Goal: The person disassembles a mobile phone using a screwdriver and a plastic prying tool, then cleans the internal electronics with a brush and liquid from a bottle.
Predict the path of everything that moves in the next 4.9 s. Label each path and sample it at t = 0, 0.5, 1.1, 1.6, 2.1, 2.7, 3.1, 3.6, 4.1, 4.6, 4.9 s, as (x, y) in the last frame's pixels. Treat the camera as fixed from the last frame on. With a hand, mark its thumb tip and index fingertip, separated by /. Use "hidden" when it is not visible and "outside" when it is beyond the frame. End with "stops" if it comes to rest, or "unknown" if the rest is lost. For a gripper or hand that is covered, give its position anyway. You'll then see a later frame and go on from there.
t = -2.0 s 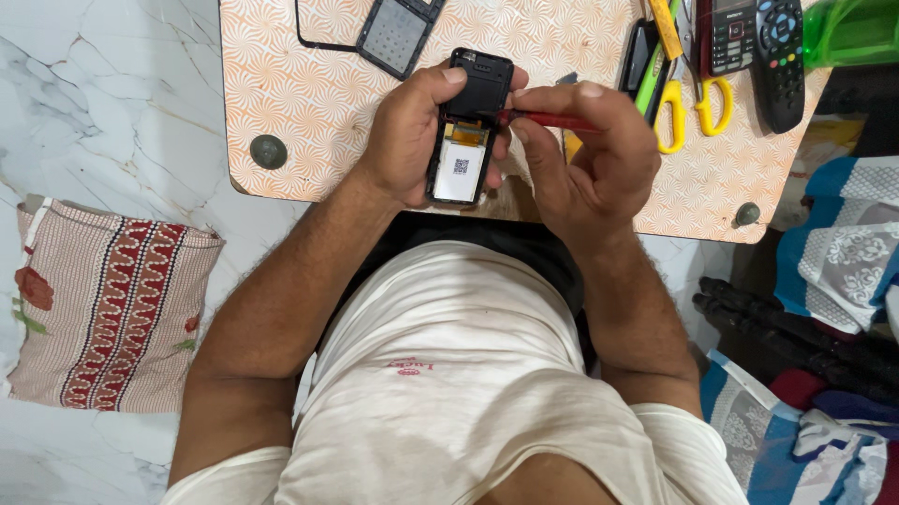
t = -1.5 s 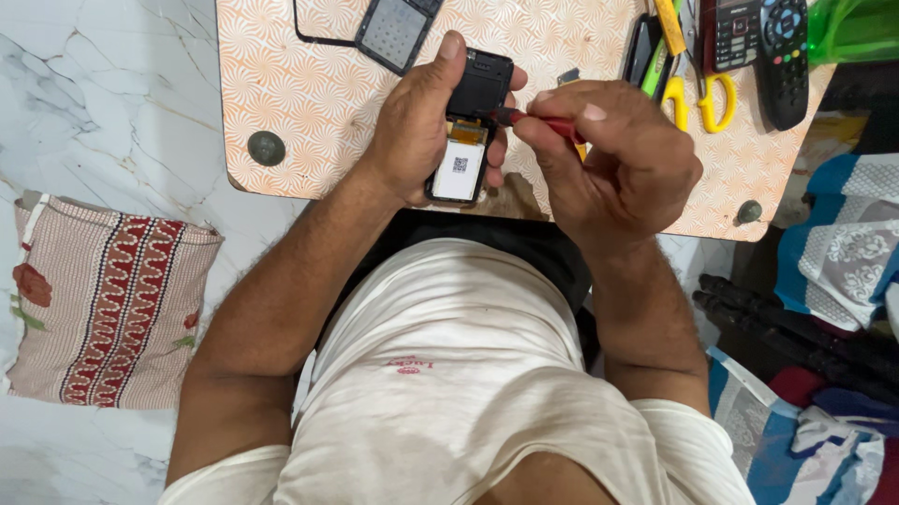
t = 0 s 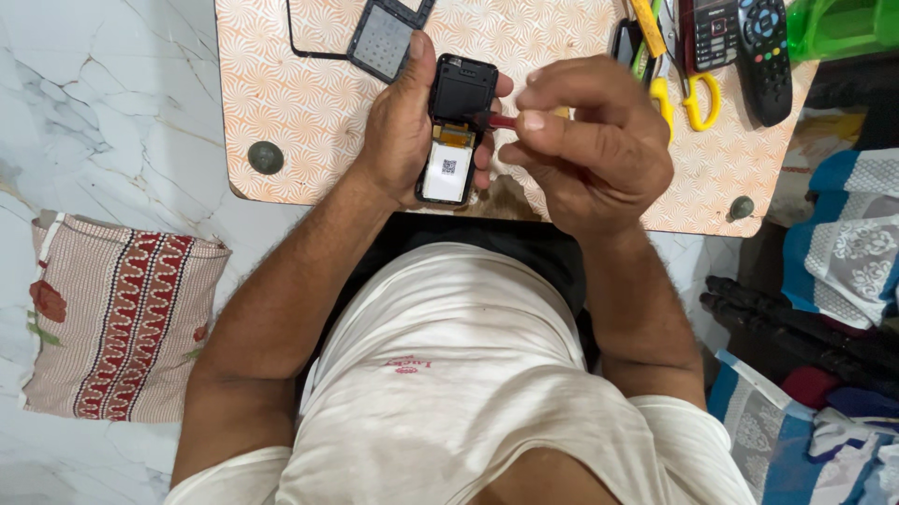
red screwdriver: (508, 122) (511, 116) (509, 122) (513, 120) (510, 122) (510, 124) (511, 122) (527, 117) (541, 106) (586, 102) (581, 119)
left hand: (409, 35)/(506, 91) (408, 29)/(504, 91) (405, 37)/(504, 88) (412, 39)/(506, 88) (414, 39)/(506, 87) (412, 36)/(503, 86) (411, 38)/(504, 88) (414, 37)/(506, 88) (411, 37)/(503, 88) (407, 41)/(494, 82) (404, 33)/(493, 72)
right hand: (497, 136)/(528, 117) (509, 133)/(536, 113) (511, 132)/(534, 114) (513, 132)/(531, 118) (510, 130)/(530, 118) (504, 136)/(532, 118) (505, 137)/(535, 114) (513, 130)/(545, 109) (555, 115)/(588, 89) (619, 113)/(670, 84) (597, 138)/(632, 133)

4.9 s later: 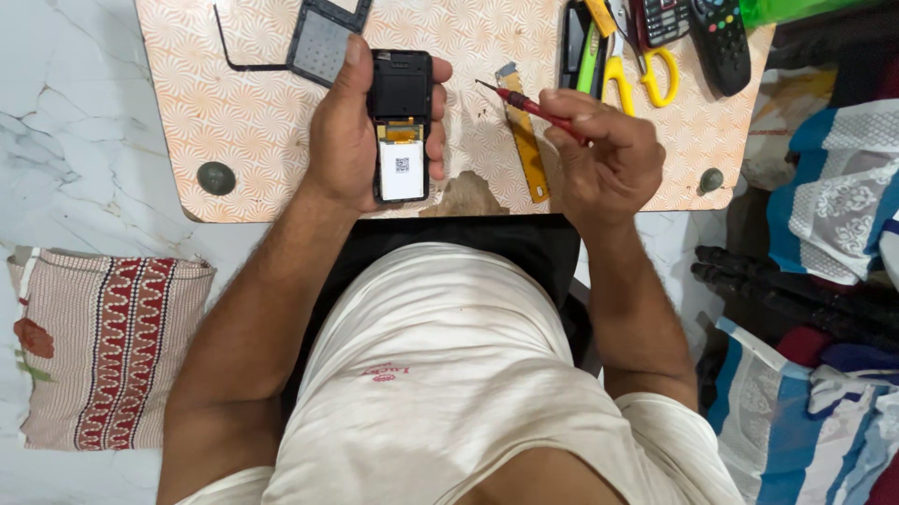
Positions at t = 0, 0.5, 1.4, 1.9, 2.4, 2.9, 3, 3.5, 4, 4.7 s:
flat yellow prying blade: (524, 136) (524, 136) (524, 136) (524, 136) (524, 136) (524, 136) (524, 136) (524, 136) (522, 130) (549, 120)
left hand: (342, 44)/(441, 72) (344, 42)/(445, 73) (343, 37)/(441, 67) (418, 86)/(442, 71) (419, 85)/(445, 69) (419, 84)/(445, 68) (420, 84)/(445, 68) (417, 84)/(442, 71) (417, 83)/(441, 70) (356, 48)/(434, 65)
right hand: (554, 126)/(586, 118) (557, 144)/(568, 134) (549, 133)/(510, 71) (545, 132)/(511, 81) (545, 102)/(533, 99) (509, 105)/(516, 102) (503, 101)/(521, 103) (505, 99)/(516, 91) (486, 106)/(527, 102) (562, 142)/(569, 117)

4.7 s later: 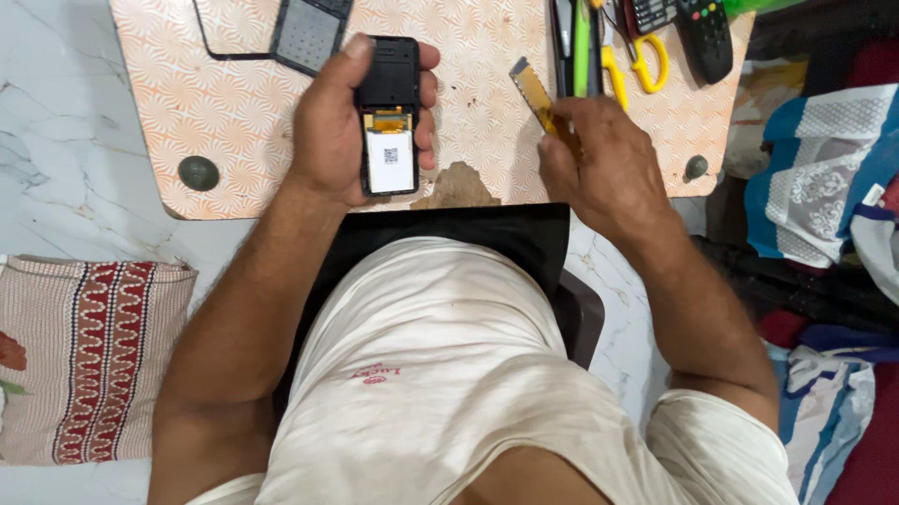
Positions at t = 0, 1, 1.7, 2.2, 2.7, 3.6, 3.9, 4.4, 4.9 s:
opened black phone body: (388, 116) (401, 113) (406, 116) (403, 116) stops
red screwdriver: hidden (599, 139) (452, 135) (436, 131) (436, 127) (491, 120) (477, 86) (441, 57) (537, 41)
small black square inner cover: (389, 74) (402, 74) (413, 77) (411, 75) (406, 73) (401, 76) (405, 73) (411, 72) (484, 53)
left hand: (353, 39)/(431, 58) (359, 43)/(436, 49) (364, 48)/(438, 46) (360, 47)/(434, 47) (353, 52)/(430, 53) (361, 71)/(429, 40) (364, 73)/(427, 34) (371, 70)/(424, 61) (345, 43)/(439, 48)
right hand: (558, 135)/(564, 110) (592, 155)/(594, 132) (459, 147)/(457, 122) (449, 153)/(445, 123) (446, 149)/(449, 120) (501, 138)/(501, 108) (426, 125)/(466, 58) (389, 105)/(425, 31) (479, 95)/(503, 16)

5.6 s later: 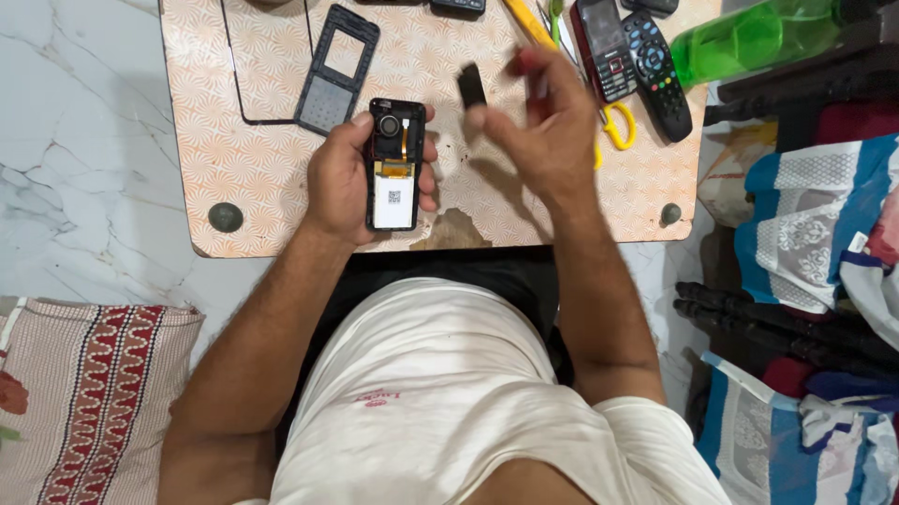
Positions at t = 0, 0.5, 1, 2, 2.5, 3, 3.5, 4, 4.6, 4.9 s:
opened black phone body: (395, 164) (393, 155) (383, 161) (392, 172) (398, 169) (398, 168) (400, 168) (369, 162) (409, 152) (412, 151)
red screwdriver: (537, 87) (673, 107) (529, 181) (525, 170) (505, 167) (505, 171) (506, 173) (581, 140) (511, 182) (513, 187)
left hand: (361, 116)/(427, 115) (343, 106)/(415, 115) (343, 123)/(411, 117) (354, 133)/(422, 130) (362, 129)/(428, 126) (360, 130)/(429, 128) (364, 129)/(432, 128) (329, 127)/(391, 139) (378, 122)/(426, 126) (380, 116)/(429, 120)
right hand: (510, 96)/(532, 59) (651, 119)/(663, 87) (521, 179)/(536, 155) (512, 176)/(537, 161) (495, 168)/(509, 153) (496, 174)/(509, 156) (495, 174)/(509, 157) (558, 162)/(586, 139) (506, 190)/(518, 182) (559, 147)/(572, 140)

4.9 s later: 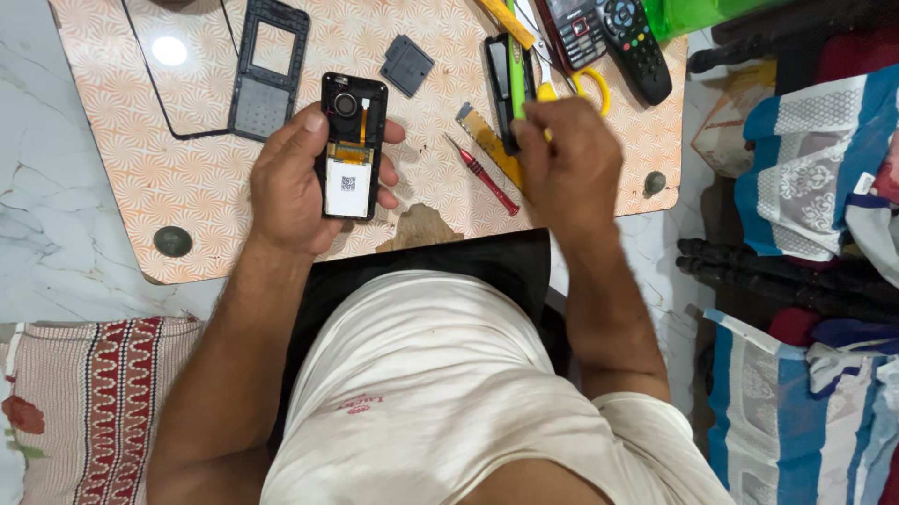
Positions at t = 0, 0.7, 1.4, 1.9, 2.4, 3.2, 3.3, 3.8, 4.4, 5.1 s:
opened black phone body: (351, 146) (352, 148) (341, 151) (360, 150) (360, 148) (358, 155) (355, 151) (290, 206) (335, 169) (342, 213)
green toothbrush: (515, 70) (512, 53) (526, 57) (415, 171) (406, 165) (438, 145) (500, 128) (749, 14) outside outside
green spray bottle: (698, 11) (698, 11) hidden hidden hidden hidden hidden outside outside outside
left hand: (307, 113)/(366, 109) (312, 113)/(370, 106) (293, 118)/(362, 99) (358, 185)/(381, 106) (361, 183)/(379, 104) (355, 153)/(378, 109) (344, 132)/(378, 113) (290, 186)/(280, 158) (341, 162)/(312, 140) (306, 72)/(280, 28)
right hand: (517, 119)/(528, 111) (507, 90)/(524, 68) (560, 120)/(548, 81) (472, 183)/(431, 167) (445, 185)/(423, 166) (481, 169)/(467, 143) (512, 159)/(508, 133) outside outside outside

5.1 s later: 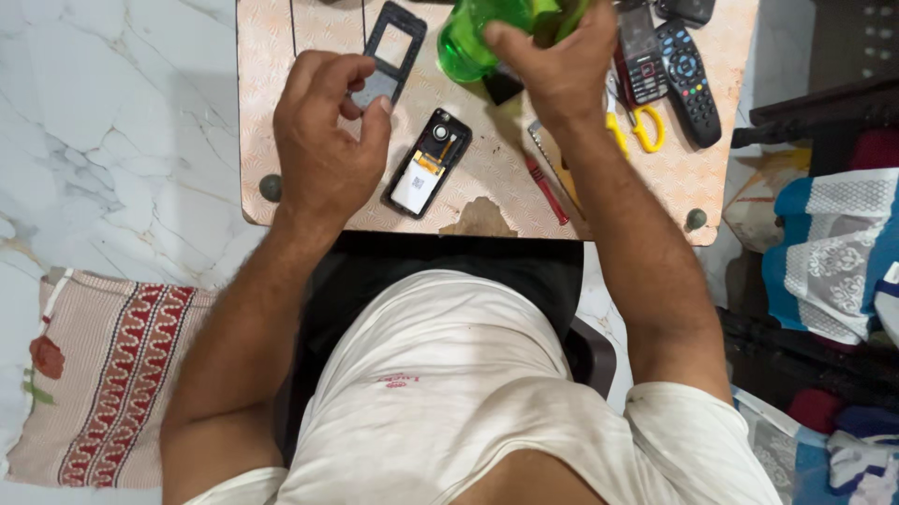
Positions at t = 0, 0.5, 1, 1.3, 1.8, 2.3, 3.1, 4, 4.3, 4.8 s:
opened black phone body: (428, 163) (428, 163) (428, 163) (428, 163) (428, 163) (428, 163) (294, 211) (371, 150) (376, 142) (385, 144)
green toothbrush: (573, 20) (500, 66) (465, 93) (464, 95) (455, 95) (454, 99) (635, 65) (491, 170) (446, 151) (423, 165)
green spray bottle: (489, 31) (432, 80) (426, 77) (426, 78) (425, 80) (427, 90) (555, 71) (645, 177) stops
left hand: (382, 101)/(371, 66) (405, 37)/outside (452, 46)/outside (450, 30)/(451, 5) outside/(457, 12) (433, 7)/(455, 18) (315, 199)/(268, 149) (379, 131)/(387, 135) (371, 109)/(397, 132) (365, 102)/(404, 133)
right hand: (495, 30)/outside (481, 117)/(478, 66) (460, 137)/(459, 76) (459, 136)/(458, 76) (450, 140)/(455, 77) (450, 143)/(456, 79) (523, 87)/(650, 6) (505, 215)/(512, 175) (458, 197)/(457, 159) (455, 202)/(433, 166)

